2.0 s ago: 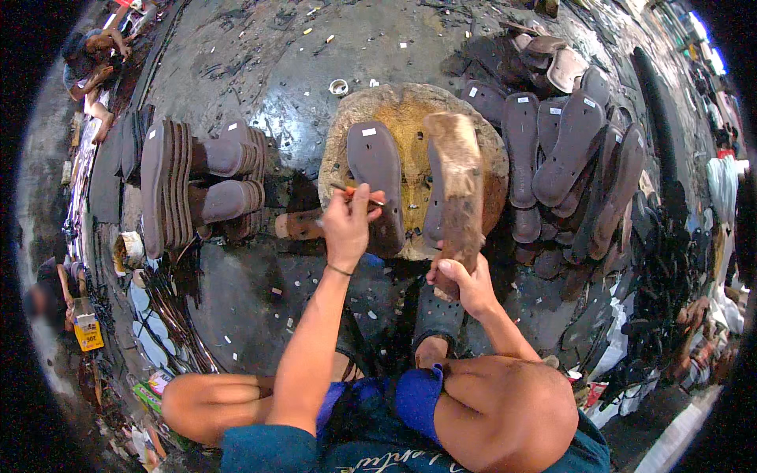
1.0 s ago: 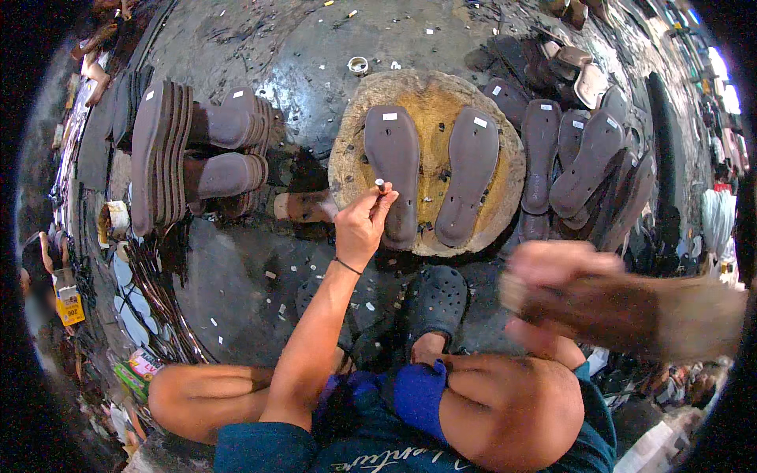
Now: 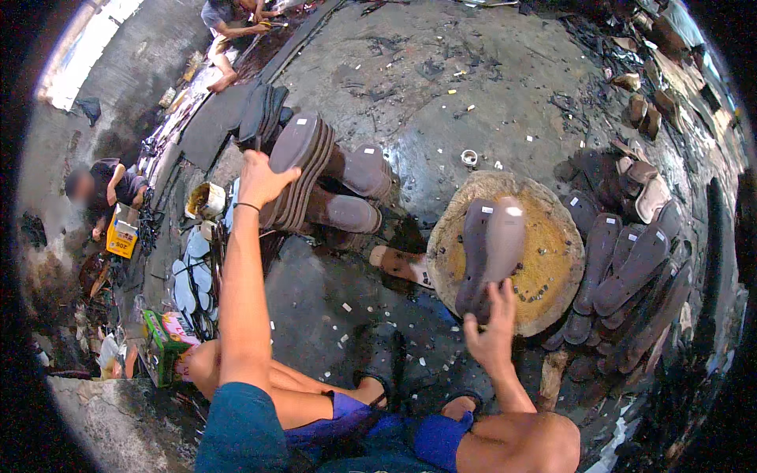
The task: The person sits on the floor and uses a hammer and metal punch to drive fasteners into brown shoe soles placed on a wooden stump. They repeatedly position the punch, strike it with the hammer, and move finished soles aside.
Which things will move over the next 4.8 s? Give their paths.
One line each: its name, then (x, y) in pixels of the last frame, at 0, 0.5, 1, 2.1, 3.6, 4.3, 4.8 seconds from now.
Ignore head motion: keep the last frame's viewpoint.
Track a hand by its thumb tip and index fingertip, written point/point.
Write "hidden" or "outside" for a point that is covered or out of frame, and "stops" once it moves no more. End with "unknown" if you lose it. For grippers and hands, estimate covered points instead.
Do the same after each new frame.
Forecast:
wooden club mallet: (552, 381) (552, 381) (552, 381) (552, 381) (552, 381) (534, 397) (555, 415)
thin metal punch: hidden hidden hidden hidden (491, 268) (465, 150) (442, 170)
brown shoe sole: (475, 254) (651, 286) (633, 306) stops
brown shoe sole: (502, 254) (649, 274) (599, 287) stops
brown shoe sole: (287, 160) (291, 161) (273, 144) (502, 244) (551, 269) stops
brown shoe sole: hidden hidden (283, 154) (503, 254) (521, 250) stops
brown shoe sole: hidden hidden (291, 159) (498, 262) (477, 242) stops
left hand: (295, 173)/(261, 157) (298, 184)/(266, 168) (287, 163)/(252, 155) (494, 276)/(466, 255) (498, 276)/(504, 275) (469, 152)/(463, 149) (453, 172)/(451, 164)
right hand: (471, 319)/(497, 285) (605, 338)/(639, 322) (514, 296)/(540, 258) (578, 300)/(595, 271) (498, 303)/(488, 305) (522, 421)/(544, 410) (514, 444)/(538, 433)

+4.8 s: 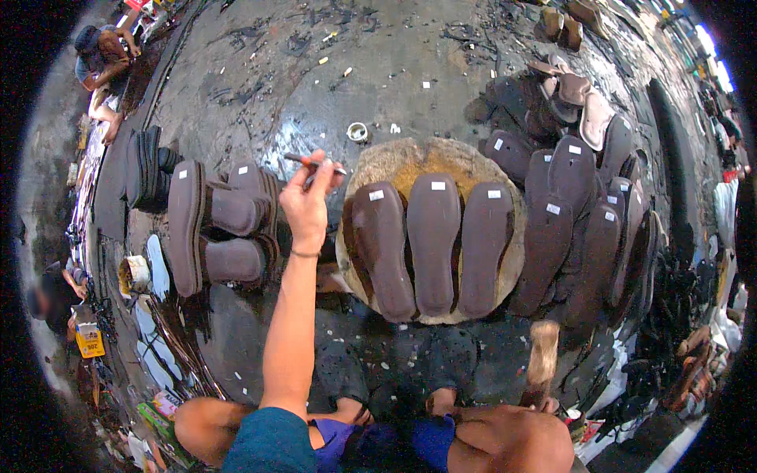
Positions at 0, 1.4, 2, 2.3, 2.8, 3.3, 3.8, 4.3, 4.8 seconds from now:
wooden club mallet: (541, 369) (417, 238) (496, 249) (608, 240) (452, 232) (546, 255) (659, 290) (506, 247) (525, 290)
thin metal punch: (315, 164) (342, 210) (405, 182) (409, 183) (396, 175) (460, 207) (466, 187) (480, 192) (460, 297)
left hand: (327, 163)/(324, 153) (351, 205)/(358, 211) (421, 183)/(415, 180) (430, 190)/(421, 187) (407, 173)/(406, 180) (465, 206)/(464, 203) (485, 197)/(478, 194) (483, 197)/(471, 197) (468, 294)/(467, 294)
right hand: (510, 405)/(531, 387) (410, 274)/(412, 265) (464, 304)/(479, 283) (523, 325)/(544, 278) (438, 277)/(443, 268) (501, 298)/(507, 288) (581, 350)/(608, 293) (480, 289)/(483, 281) (490, 333)/(497, 322)

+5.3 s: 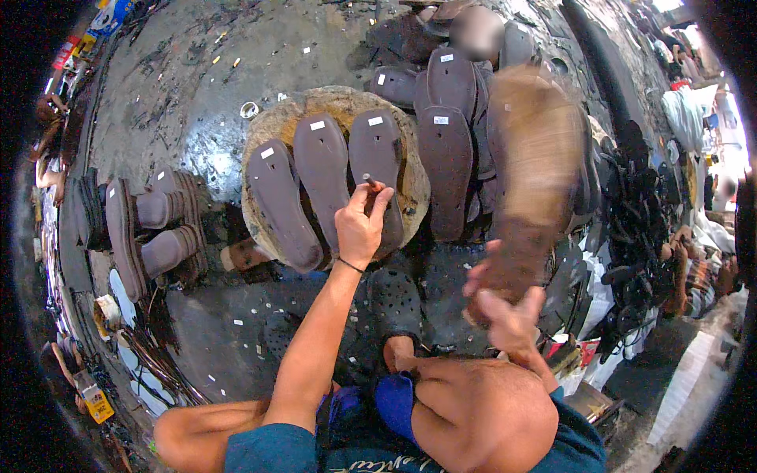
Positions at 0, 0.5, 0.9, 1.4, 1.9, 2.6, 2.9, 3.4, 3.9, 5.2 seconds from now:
wooden club mallet: (529, 195) (482, 212) (456, 232) (408, 233) (407, 215) (437, 208) (581, 294) (406, 208) (395, 202) (384, 219)
thin metal punch: (373, 184) (361, 178) (350, 188) (351, 215) (354, 244) (332, 187) (343, 198) (312, 196) (290, 206) (281, 213)
left hand: (391, 190)/(385, 188) (369, 174)/(368, 182) (363, 189)/(364, 192) (371, 216)/(369, 211) (360, 240)/(363, 238) (345, 189)/(341, 188) (357, 203)/(352, 197) (327, 194)/(329, 201) (303, 205)/(305, 197) (280, 203)/(291, 208)
right hand: (485, 298)/(499, 247) (455, 278)/(453, 256) (436, 295)/(441, 276) (436, 293)/(433, 267) (398, 268)/(394, 261) (417, 281)/(427, 261) (433, 295)/(433, 247) (396, 260)/(391, 249) (381, 263)/(386, 252) (385, 266)/(386, 265)

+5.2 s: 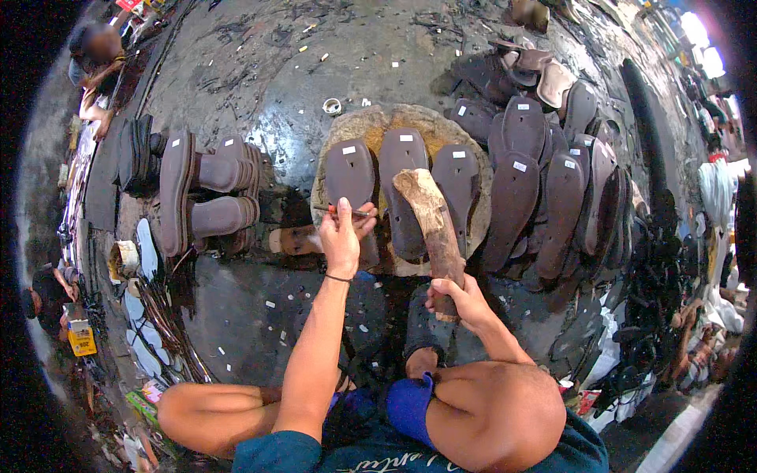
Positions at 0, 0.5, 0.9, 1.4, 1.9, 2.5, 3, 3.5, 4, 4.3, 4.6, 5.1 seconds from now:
wooden club mallet: (438, 239) (431, 224) (482, 197) (453, 219) (411, 225) (577, 293) (415, 245) (507, 294) (409, 216) (430, 211) (444, 230) (409, 243)
thin metal punch: (343, 212) (335, 227) (349, 213) (338, 210) (317, 236) (323, 229) (323, 229) (323, 228) (372, 261) (338, 222) (345, 209) (342, 205)
brown shoe sole: (352, 195) (352, 195) (352, 195) (352, 195) (352, 195) (352, 195) (297, 196) (346, 197) stops
left hand: (345, 203)/(352, 209) (341, 224)/(345, 219) (366, 217)/(359, 214) (353, 210)/(348, 216) (322, 231)/(325, 225) (348, 226)/(340, 221) (285, 236)/(292, 223) (337, 227)/(331, 228) (382, 259)/(382, 258) (346, 218)/(345, 215) (366, 211)/(358, 209) (376, 222)/(368, 211)
right hand: (431, 282)/(429, 282) (413, 280)/(419, 261) (453, 291)/(461, 252) (430, 284)/(424, 270) (397, 284)/(404, 269) (443, 290)/(428, 257) (415, 297)/(416, 291) (472, 348)/(491, 334) (406, 267)/(404, 255) (414, 269)/(423, 250) (428, 297)/(441, 274) (430, 310)/(428, 280)

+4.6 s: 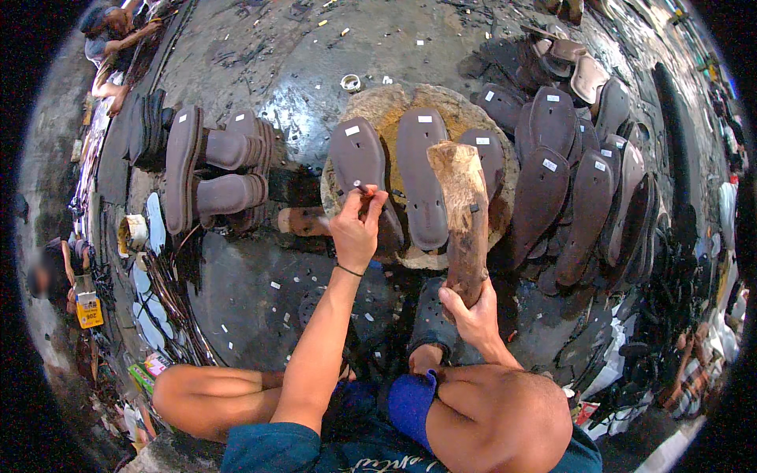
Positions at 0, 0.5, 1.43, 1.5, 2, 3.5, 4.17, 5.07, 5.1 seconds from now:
wooden club mallet: (466, 222) (428, 233) (522, 292) (522, 292) (522, 292) (522, 292) (522, 292) (531, 321) (530, 316)
thin metal punch: (363, 190) (359, 186) (350, 176) (346, 172) hidden hidden (322, 117) (316, 100) (315, 106)
brown shoe sole: (486, 183) (486, 183) (429, 165) (425, 162) (398, 162) hidden hidden hidden hidden
brown shoe sole: (422, 177) (422, 177) (427, 172) (426, 171) (392, 167) hidden hidden hidden hidden
brown shoe sole: (363, 177) (363, 177) (363, 177) (363, 177) (383, 171) hidden hidden hidden hidden
brown shoe sole: (181, 168) (181, 168) (181, 168) (181, 168) (189, 151) (444, 183) (447, 180) stops
brown shoe sole: hidden hidden hidden hidden (197, 156) (374, 189) stops
left hand: (384, 194)/(376, 191) (395, 207)/(387, 194) (370, 189)/(363, 186) (363, 184)/(356, 182) (206, 166)/(187, 163) (380, 196)/(339, 187) (328, 111)/(328, 112) (325, 91)/(324, 89) (323, 98)/(323, 95)
right hand: (442, 292)/(458, 268) (443, 306)/(444, 273) (430, 240)/(444, 192) (427, 237)/(443, 189) (409, 249)/(419, 185) (453, 221)/(471, 197) (459, 245)/(480, 222) (489, 335)/(519, 310) (490, 338)/(519, 310)

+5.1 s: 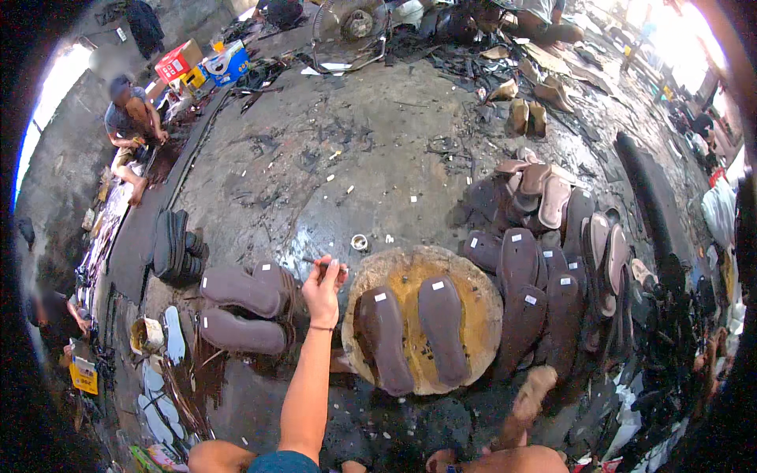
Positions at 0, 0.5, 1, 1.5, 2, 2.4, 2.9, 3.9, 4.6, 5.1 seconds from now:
wooden club mallet: (525, 408) (480, 359) (512, 308) (404, 329) (469, 319) (498, 331) (607, 358) (498, 344) (519, 355) (484, 343)
thin metal punch: (324, 264) (349, 298) (365, 293) (371, 297) (424, 341) (415, 284) (424, 286) (413, 342) (458, 333) (437, 361)
left hand: (331, 257)/(330, 253) (357, 296)/(355, 291) (380, 294)/(375, 293) (377, 300)/(368, 299) (427, 340)/(429, 338) (423, 280)/(421, 282) (439, 288)/(433, 283) (424, 339)/(427, 340) (446, 342)/(444, 334) (439, 354)/(441, 357)
right hand: (493, 433)/(516, 406) (467, 406)/(477, 390) (471, 393)/(480, 350) (401, 358)/(405, 357) (453, 352)/(452, 349) (473, 381)/(479, 367) (515, 366)/(525, 327) (472, 382)/(475, 376) (492, 406)/(503, 378) (469, 376)/(459, 369)

